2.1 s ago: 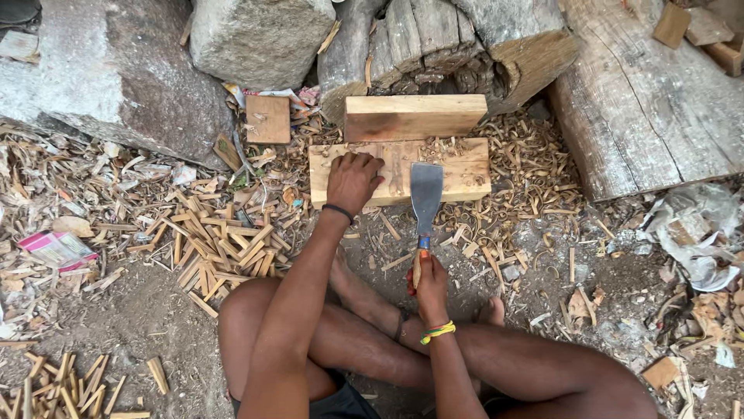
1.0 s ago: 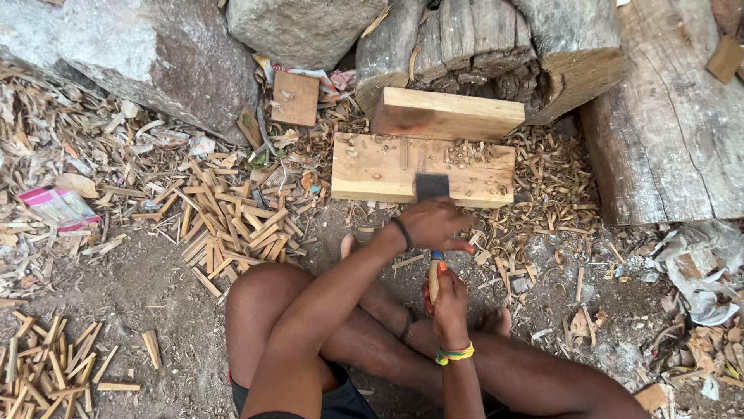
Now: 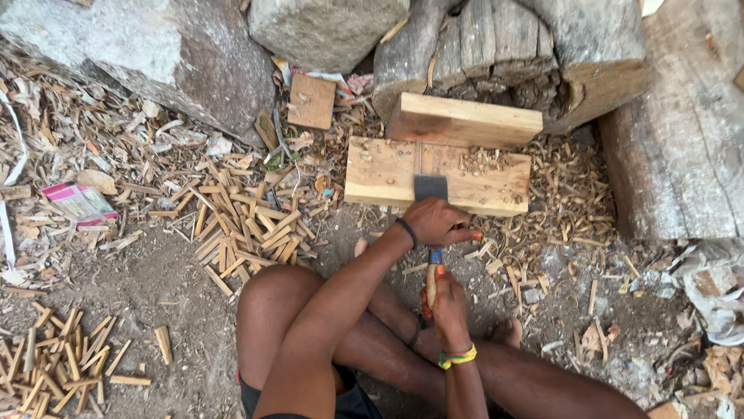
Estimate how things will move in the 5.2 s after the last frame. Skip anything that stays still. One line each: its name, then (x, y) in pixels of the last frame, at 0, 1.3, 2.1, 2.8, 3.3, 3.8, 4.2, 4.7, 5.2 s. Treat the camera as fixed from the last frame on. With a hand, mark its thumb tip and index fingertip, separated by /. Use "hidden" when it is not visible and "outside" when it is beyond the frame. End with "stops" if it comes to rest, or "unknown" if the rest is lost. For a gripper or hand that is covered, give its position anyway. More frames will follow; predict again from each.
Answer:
wide-bladed chisel with wooden handle: (435, 242) (471, 248) (464, 245) (439, 245) (435, 241) (435, 241) (436, 240) (433, 237) (434, 211)
left hand: (476, 238)/(454, 233) (444, 186)/(439, 174) (416, 172)/(410, 158) (490, 237)/(493, 204) (482, 227)/(474, 217) (482, 224)/(473, 215) (480, 219)/(470, 212) (477, 207)/(466, 205) (481, 177)/(477, 169)
right hand: (444, 270)/(427, 287) (468, 271)/(451, 279) (463, 276)/(450, 279) (449, 275)/(431, 285) (447, 272)/(428, 282) (449, 272)/(428, 282) (448, 273)/(428, 283) (440, 267)/(420, 279) (439, 236)/(420, 249)

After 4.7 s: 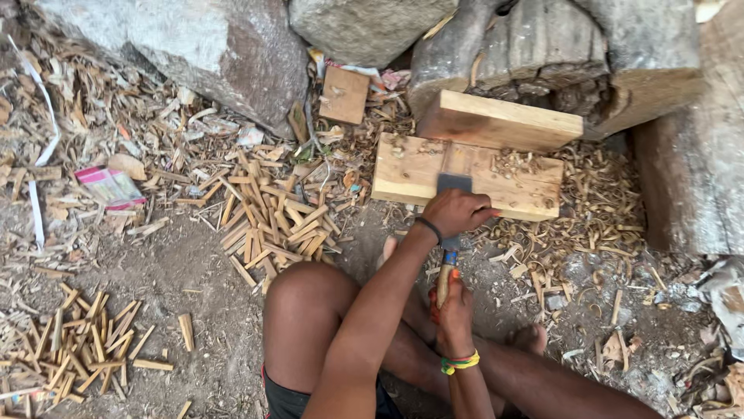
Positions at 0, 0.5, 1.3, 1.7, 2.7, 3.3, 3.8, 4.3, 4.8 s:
wide-bladed chisel with wooden handle: (451, 241) (452, 214) (492, 253) (483, 248) (461, 244) (456, 242) (455, 216) (467, 207) (504, 254)
left hand: (498, 214)/(486, 210) (502, 183)/(497, 175) (438, 176)/(436, 155) (442, 177)/(435, 163) (512, 254)/(509, 232) (503, 233)/(478, 229) (502, 201)/(484, 199) (495, 196)/(480, 192) (439, 181)/(440, 155)
right hand: (458, 271)/(436, 282) (456, 240)/(436, 252) (493, 281)/(473, 291) (485, 277)/(466, 284) (471, 272)/(451, 284) (468, 267)/(448, 283) (461, 241)/(441, 253) (476, 234)/(453, 243) (506, 283)/(481, 287)

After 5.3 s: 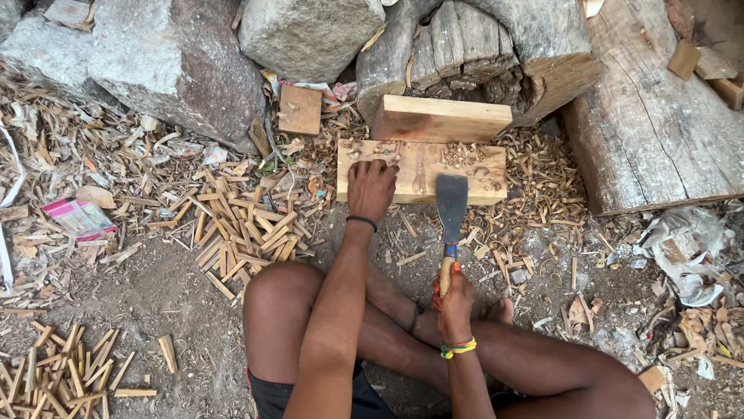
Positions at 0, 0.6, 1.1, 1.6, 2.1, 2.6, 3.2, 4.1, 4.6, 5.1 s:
wide-bladed chisel with wooden handle: (451, 237) (439, 239) (431, 236) (421, 232) (419, 229) (419, 204) (485, 227) (450, 224) (444, 209) (444, 210)
left hand: (394, 180)/(395, 168) (392, 175)/(389, 168) (448, 198)/(444, 177) (457, 209)/(448, 209) (453, 200)/(445, 201) (452, 178)/(443, 180) (413, 171)/(396, 150) (258, 247)/(252, 240) (68, 378)/(49, 392) (190, 230)/(178, 227)
right hand: (459, 266)/(440, 275) (449, 265)/(432, 276) (442, 260)/(425, 273) (436, 256)/(420, 272) (432, 256)/(418, 272) (427, 227)/(411, 243) (486, 257)/(462, 264) (456, 242)/(439, 257) (453, 229)/(437, 241) (452, 230)/(436, 242)

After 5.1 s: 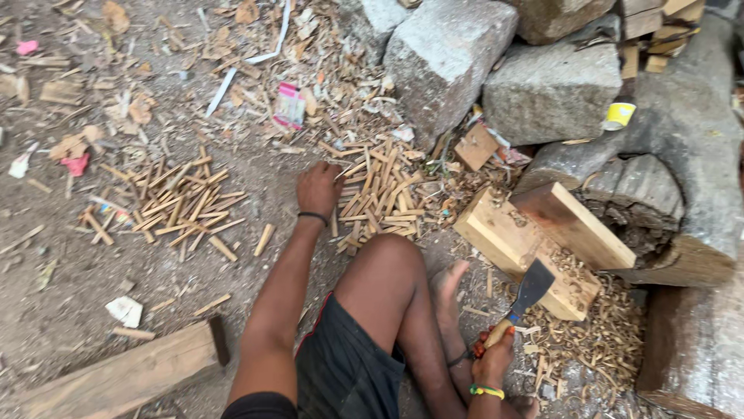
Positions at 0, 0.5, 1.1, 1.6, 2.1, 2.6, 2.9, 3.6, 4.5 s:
wide-bladed chisel with wooden handle: (518, 307) (518, 310) (515, 311) (510, 311) (502, 316) (505, 315) (504, 314) (510, 316) (506, 310)
small wooden stick: hidden hidden (368, 162) (373, 162) (561, 241) (544, 247) (546, 247) (544, 243) (546, 241)
left hand: (345, 179)/(339, 171) (345, 175)/(340, 166) (368, 180)/(361, 172) (373, 170)/(371, 163) (532, 248)/(538, 246) (518, 249)/(522, 247) (515, 249)/(524, 248) (522, 263)/(532, 230) (545, 324)/(531, 313)
right hand: (515, 327)/(493, 328) (513, 331)/(491, 331) (509, 331)/(488, 331) (505, 332)/(483, 331) (492, 341)/(472, 339) (497, 338)/(477, 341) (496, 337)/(478, 336) (499, 337)/(483, 339) (499, 339)/(480, 342)

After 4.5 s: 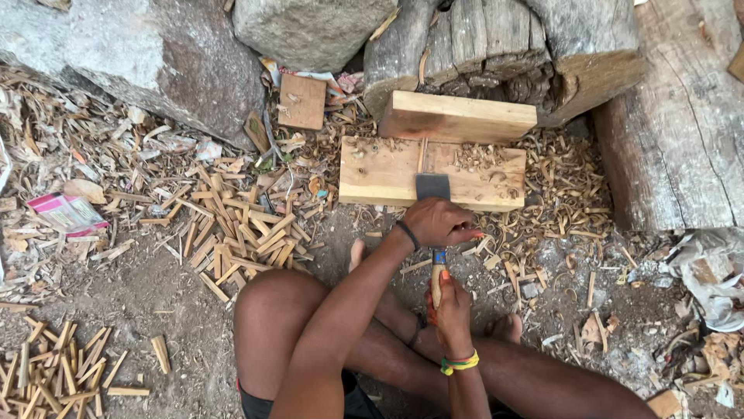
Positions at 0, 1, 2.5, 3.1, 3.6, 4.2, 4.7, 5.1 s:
wide-bladed chisel with wooden handle: (437, 242) (441, 210) (447, 243) (442, 240) (437, 216) (460, 218) (460, 246) (462, 248)
left hand: (479, 237)/(463, 228) (463, 197)/(455, 196) (487, 231)/(472, 230) (482, 219)/(466, 223) (479, 196)/(464, 200) (460, 194)/(453, 185) (428, 182)/(420, 158) (423, 174)/(414, 157)
right hand: (446, 275)/(431, 289) (456, 239)/(435, 249) (463, 273)/(445, 287) (452, 269)/(436, 283) (446, 248)/(430, 261) (466, 246)/(442, 254) (465, 280)/(451, 290) (467, 281)/(452, 288)

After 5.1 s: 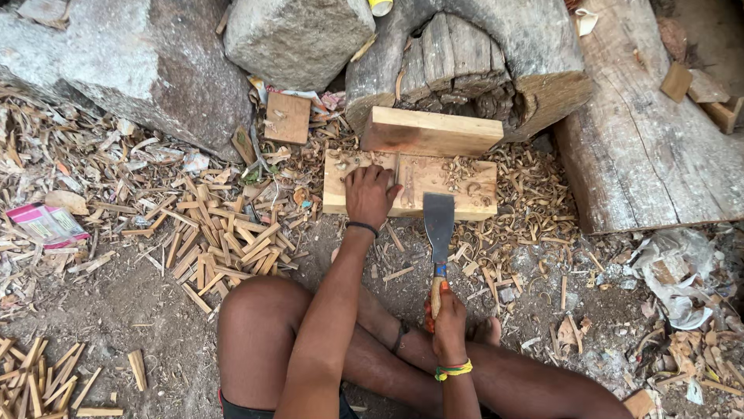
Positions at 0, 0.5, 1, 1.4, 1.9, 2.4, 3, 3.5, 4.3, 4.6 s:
wide-bladed chisel with wooden handle: (439, 257) (435, 256) (423, 251) (424, 249) (425, 251) (420, 249) (416, 211) (430, 243) stops
left hand: (399, 187)/(390, 172) (451, 224)/(445, 191) (462, 238)/(449, 234) (460, 236)/(449, 233) (461, 237)/(446, 235) (456, 226)/(445, 226) (456, 194)/(449, 191) (467, 232)/(453, 229) (464, 229)/(449, 231) (461, 225)/(449, 230)
right hand: (446, 288)/(432, 297) (444, 286)/(429, 298) (437, 282)/(423, 295) (438, 281)/(423, 294) (438, 281)/(422, 294) (430, 280)/(415, 294) (422, 238)/(405, 256) (444, 273)/(426, 285) stops

